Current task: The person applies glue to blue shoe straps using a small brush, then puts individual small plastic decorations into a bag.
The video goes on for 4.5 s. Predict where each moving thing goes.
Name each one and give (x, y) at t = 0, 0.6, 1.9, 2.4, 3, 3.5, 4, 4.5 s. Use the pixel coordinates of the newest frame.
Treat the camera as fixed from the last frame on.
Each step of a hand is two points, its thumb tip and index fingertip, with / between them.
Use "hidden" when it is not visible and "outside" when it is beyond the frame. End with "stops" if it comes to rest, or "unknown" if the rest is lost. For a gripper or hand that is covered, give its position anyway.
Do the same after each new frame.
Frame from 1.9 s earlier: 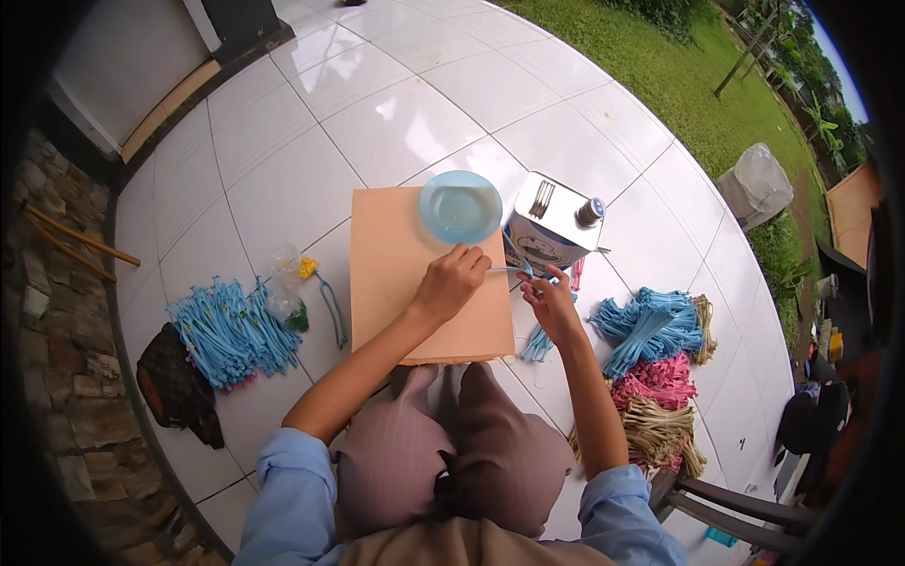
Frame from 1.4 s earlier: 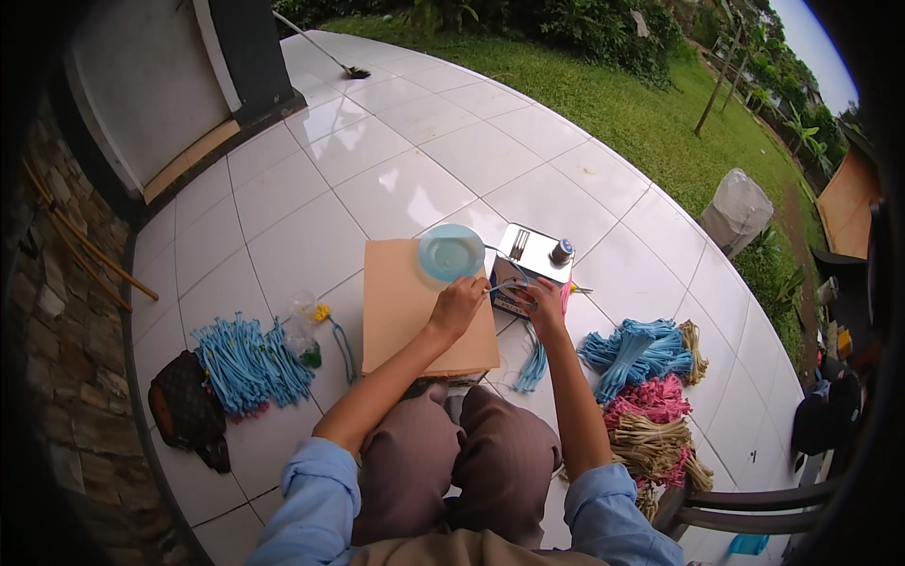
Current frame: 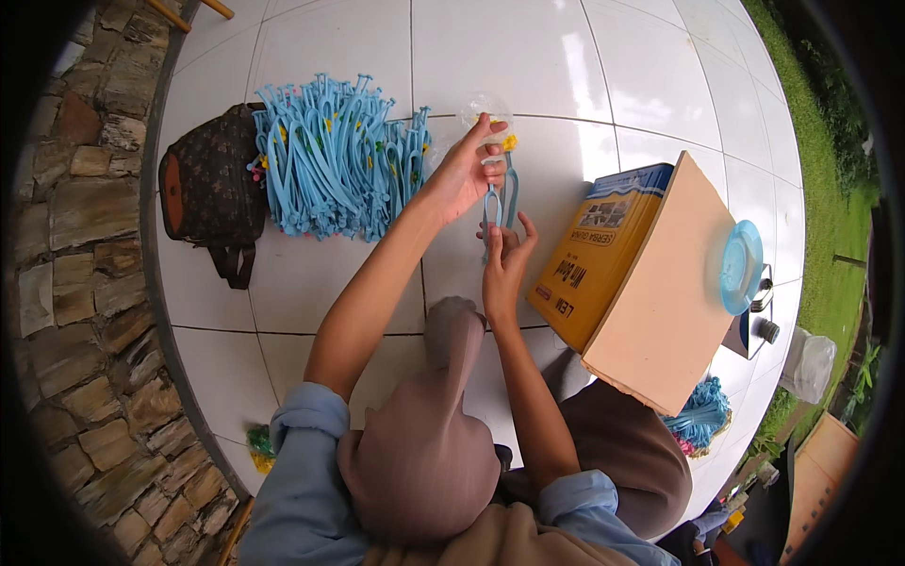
light blue sandal strap: hidden hidden hidden (678, 367) (675, 387) (703, 375) (701, 386) (792, 437)
light blue sandal strap: hidden hidden hidden hidden (682, 386) (706, 377) (704, 388) (791, 444)
small bunch of blue straps: (652, 373) (652, 373) (652, 373) (701, 370) hidden hidden hidden (694, 412)
left hand: (485, 114)/(511, 132) (508, 167)/(511, 158) (627, 365)/(638, 357) (683, 372)/(676, 374) (699, 392)/(687, 393) (708, 385)/(690, 388) (707, 387)/(701, 390) (804, 443)/(804, 424)
right hand: (495, 227)/(518, 213) (500, 217)/(522, 199) (629, 373)/(648, 375) (677, 400)/(697, 406) (694, 363)/(721, 358) (709, 358)/(735, 353) (706, 361)/(715, 357) (775, 450)/(797, 437)

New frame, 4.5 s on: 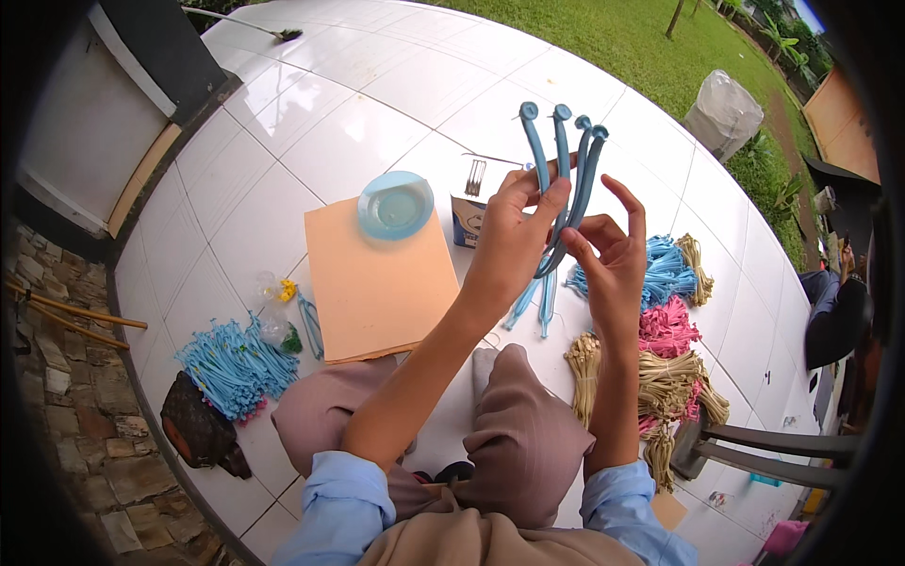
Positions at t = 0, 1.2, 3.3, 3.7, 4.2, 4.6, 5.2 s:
light blue sandal strap: (563, 198) (353, 247) (402, 346) (505, 328) (574, 312) (528, 310) (473, 256)
light blue sandal strap: (580, 198) (334, 253) (453, 390) (524, 363) (587, 372) (557, 362) hidden
left hand: (561, 179)/(567, 170) (340, 247)/(349, 222) (373, 263)/(400, 311) (498, 292)/(500, 318) (570, 291)/(576, 305) (501, 235)/(508, 271) (325, 229)/(455, 204)
right hand: (561, 232)/(600, 181) (365, 292)/(389, 203) (561, 239)/(551, 206) (571, 275)/(605, 241) (641, 314)/(661, 286) (664, 324)/(678, 297) (512, 273)/(518, 225)

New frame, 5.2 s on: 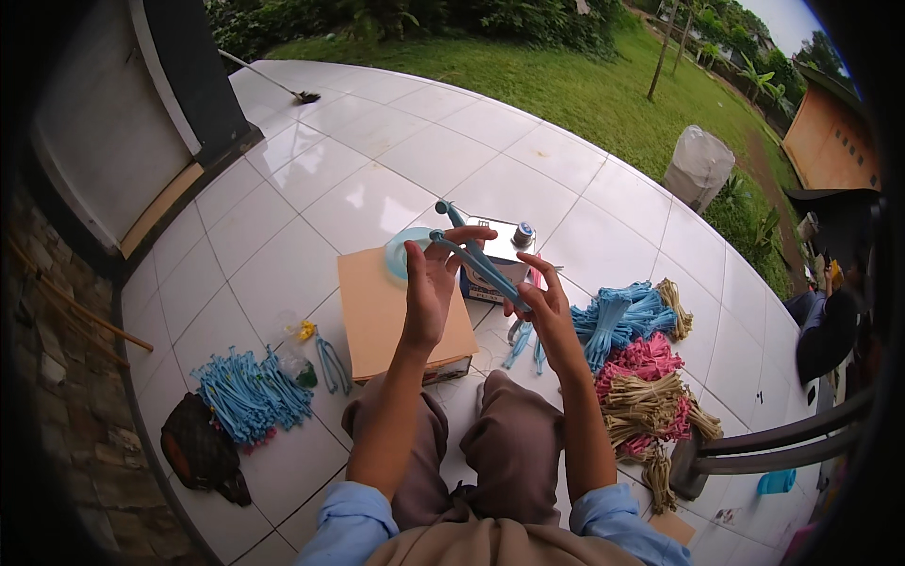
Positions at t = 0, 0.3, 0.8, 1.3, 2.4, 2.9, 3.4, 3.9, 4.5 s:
light blue sandal strap: (491, 272) (478, 276) (447, 291) (441, 292) (443, 290) (434, 289) (423, 295) (435, 289) (439, 291)
left hand: (406, 238)/(482, 233) (411, 245)/(428, 232) (396, 301)/(398, 294) (401, 315)/(423, 296) (399, 312)/(420, 292) (412, 316)/(429, 294) stops
right hand: (516, 288)/(519, 259) (498, 309)/(505, 241) (488, 300)/(477, 260) (478, 299)/(474, 266) (471, 309)/(485, 277) (442, 286)/(436, 263) (429, 288)/(425, 272) (453, 294)/(451, 279) (462, 305)/(453, 287)

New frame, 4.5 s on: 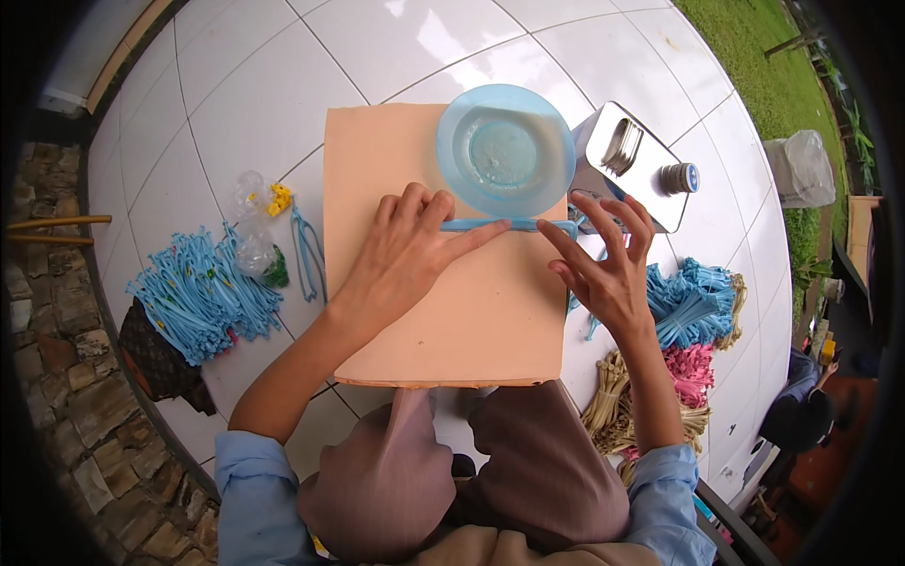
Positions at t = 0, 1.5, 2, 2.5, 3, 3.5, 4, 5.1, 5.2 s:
light blue sandal strap: (518, 225) (837, 442) (724, 508) (673, 415) (638, 422) (607, 386) (588, 352) (543, 241) (538, 239)

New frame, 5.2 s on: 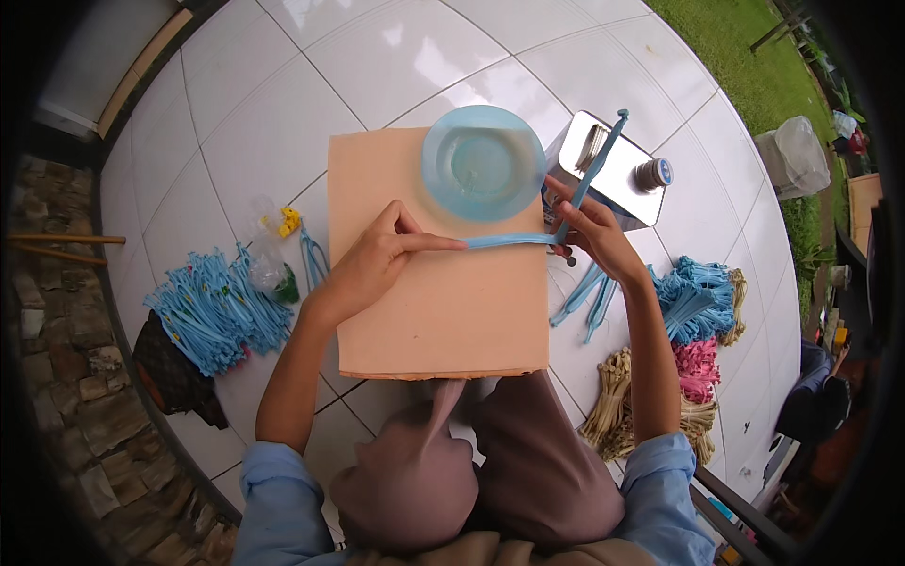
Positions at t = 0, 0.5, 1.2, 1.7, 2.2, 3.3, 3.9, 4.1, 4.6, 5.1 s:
light blue sandal strap: (523, 239) (519, 241) (511, 240) (513, 241) (511, 242) (503, 241) (518, 248) (551, 269) outside (197, 274)
left hand: (413, 254)/(455, 241) (422, 260)/(454, 246) (445, 280)/(480, 246) (454, 269)/(497, 242) (456, 270)/(497, 243) (455, 269)/(497, 243) (456, 262)/(467, 253) (480, 290)/(492, 289) outside/(180, 446) (173, 288)/(195, 274)
right hand: (562, 201)/(543, 179) (552, 199)/(547, 168) (544, 204)/(565, 165) (546, 211)/(527, 179) (534, 205)/(491, 188) (549, 237)/(524, 237) (555, 259)/(562, 239) (597, 291)/(620, 271) unknown

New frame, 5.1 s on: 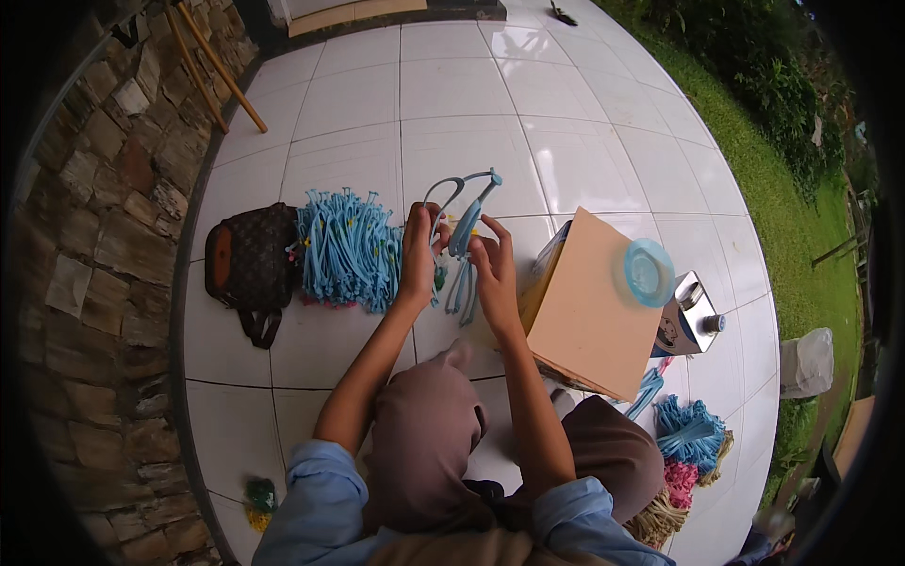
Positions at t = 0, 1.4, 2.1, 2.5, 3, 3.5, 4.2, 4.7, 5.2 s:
light blue sandal strap: (461, 219) (479, 286) stops
small bunch of blue straps: (643, 392) (643, 392) (631, 391) (653, 396) (665, 390) (672, 396) (647, 384) (701, 387) (798, 329)
left hand: (424, 211)/(443, 217) (706, 337)/(711, 331) (607, 405)/(610, 392) (654, 406)/(647, 401) (651, 405)/(659, 381) (674, 400)/(662, 410) (655, 386)/(638, 401) (712, 372)/(711, 373) (778, 334)/(766, 318)
right hand: (479, 240)/(490, 217) (708, 322)/(711, 312) (613, 410)/(626, 402) (669, 387)/(664, 393) (680, 378)/(684, 384) (699, 388)/(697, 379) (680, 394)/(677, 395) (705, 395)/(724, 382) (768, 354)/(803, 329)

